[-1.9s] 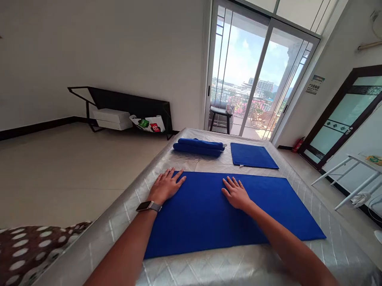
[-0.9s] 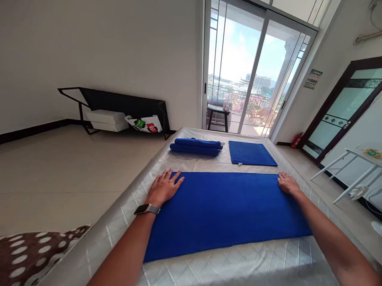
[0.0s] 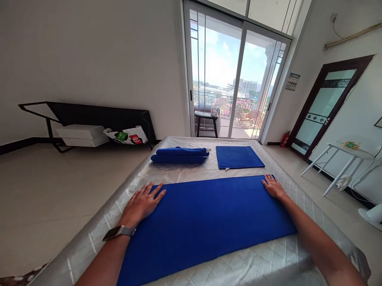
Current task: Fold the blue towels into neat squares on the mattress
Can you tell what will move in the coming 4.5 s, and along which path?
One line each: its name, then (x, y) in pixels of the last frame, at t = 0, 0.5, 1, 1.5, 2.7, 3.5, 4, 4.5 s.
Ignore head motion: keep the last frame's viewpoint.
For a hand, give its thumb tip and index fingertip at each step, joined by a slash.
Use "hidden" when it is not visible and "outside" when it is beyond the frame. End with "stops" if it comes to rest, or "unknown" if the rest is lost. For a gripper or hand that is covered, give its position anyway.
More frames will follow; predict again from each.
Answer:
blue towel: (214, 218) (214, 218) (214, 218) (214, 218) (214, 218) (214, 218) (214, 218) (234, 197)
left hand: (158, 196)/(160, 185) (156, 198)/(159, 187) (159, 194)/(160, 184) (159, 194)/(160, 183) (160, 192)/(161, 183) (158, 188)/(157, 182) (262, 181)/(258, 182) (277, 180)/(272, 180)
right hand: (261, 180)/(262, 174) (265, 180)/(267, 174) (244, 183)/(244, 173) (237, 187)/(240, 178) (223, 215)/(228, 197) (297, 209)/(295, 204) (305, 221)/(300, 221) (298, 222)/(290, 213)

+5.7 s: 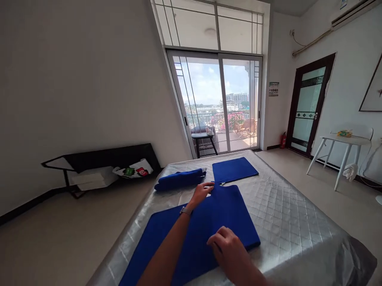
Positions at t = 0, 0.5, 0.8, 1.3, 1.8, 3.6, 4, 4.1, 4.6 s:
blue towel: (209, 228) (195, 232) (199, 232) (197, 234) (194, 235) (266, 186) (236, 217) (231, 222) (221, 225)
left hand: (216, 186)/(216, 184) (156, 212)/(157, 209) (153, 216)/(156, 213) (153, 215)/(154, 215) (153, 214)/(152, 215) (234, 141)/(234, 142) (205, 194)/(205, 195) (200, 198)/(201, 197) (183, 205)/(187, 203)

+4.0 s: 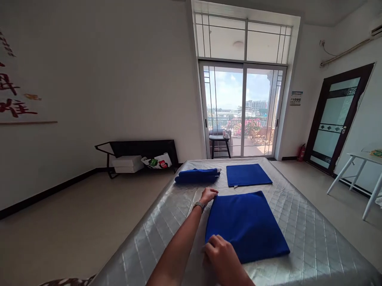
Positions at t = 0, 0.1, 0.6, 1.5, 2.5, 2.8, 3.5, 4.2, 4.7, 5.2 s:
blue towel: (245, 222) (239, 227) (228, 228) (226, 231) stops
left hand: (217, 194)/(218, 194) (212, 196)/(214, 196) (197, 200)/(201, 199) (197, 204)/(201, 201) (231, 205)/(230, 198) (205, 207)/(204, 199) (226, 205)/(224, 199) (207, 206)/(202, 199) (211, 204)/(205, 198) (235, 215)/(234, 206)
right hand: (207, 249)/(203, 255) (194, 262)/(192, 265) (189, 270)/(185, 270) (243, 201)/(246, 194) (243, 202)/(244, 194) (243, 201)/(245, 194) (243, 202)/(245, 194) (243, 202)/(245, 194) (246, 207)/(247, 198) (245, 212)/(246, 202)

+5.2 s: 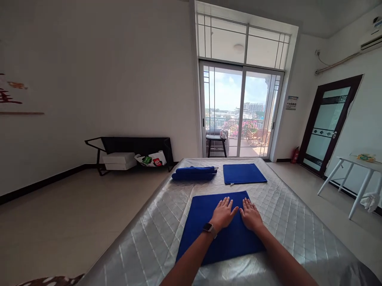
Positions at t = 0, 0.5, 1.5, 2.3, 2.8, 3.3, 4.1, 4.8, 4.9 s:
left hand: (231, 211)/(230, 203) (207, 214)/(203, 205) (239, 199)/(234, 193) (199, 202)/(196, 196) (236, 214)/(236, 204) (207, 228)/(202, 216) (202, 234)/(199, 219) (200, 230)/(197, 216) (195, 234)/(193, 219)
right hand: (240, 208)/(242, 199) (240, 207)/(242, 199) (239, 200)/(242, 192) (244, 208)/(246, 198) (243, 224)/(245, 211) (243, 223)/(246, 211) (246, 234)/(248, 220) stops

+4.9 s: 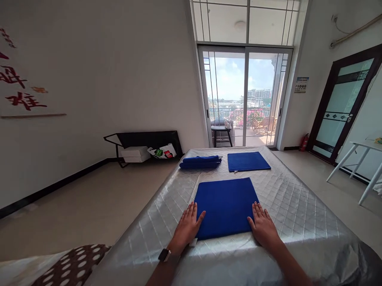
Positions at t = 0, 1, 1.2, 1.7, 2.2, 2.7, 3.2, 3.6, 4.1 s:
left hand: (202, 215)/(200, 203) (205, 212)/(201, 199) (238, 202)/(234, 192) (222, 196)/(218, 189) (206, 195)/(201, 189) (204, 197)/(199, 190) (240, 194)/(240, 188) (220, 189)/(218, 184) (211, 188)/(205, 183)
right hand: (248, 216)/(250, 204) (244, 197)/(247, 189) (245, 197)/(248, 189) (244, 197)/(247, 188) (242, 187)/(245, 181) (240, 185)/(244, 178) stops

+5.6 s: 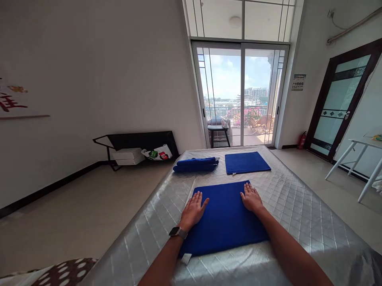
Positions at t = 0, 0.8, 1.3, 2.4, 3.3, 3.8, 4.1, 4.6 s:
left hand: (208, 200)/(203, 192) (208, 199)/(202, 192) (246, 205)/(244, 195) (200, 224)/(200, 214) (211, 230)/(206, 215) (203, 247)/(205, 232) (203, 249)/(206, 252) (203, 248)/(209, 247)
right hand: (240, 192)/(244, 184) (243, 202)/(248, 192) (244, 202)/(246, 192) (247, 220)/(251, 206) (245, 222)/(250, 207) (249, 224)/(250, 210) (254, 241)/(248, 240) (255, 239)/(252, 246)

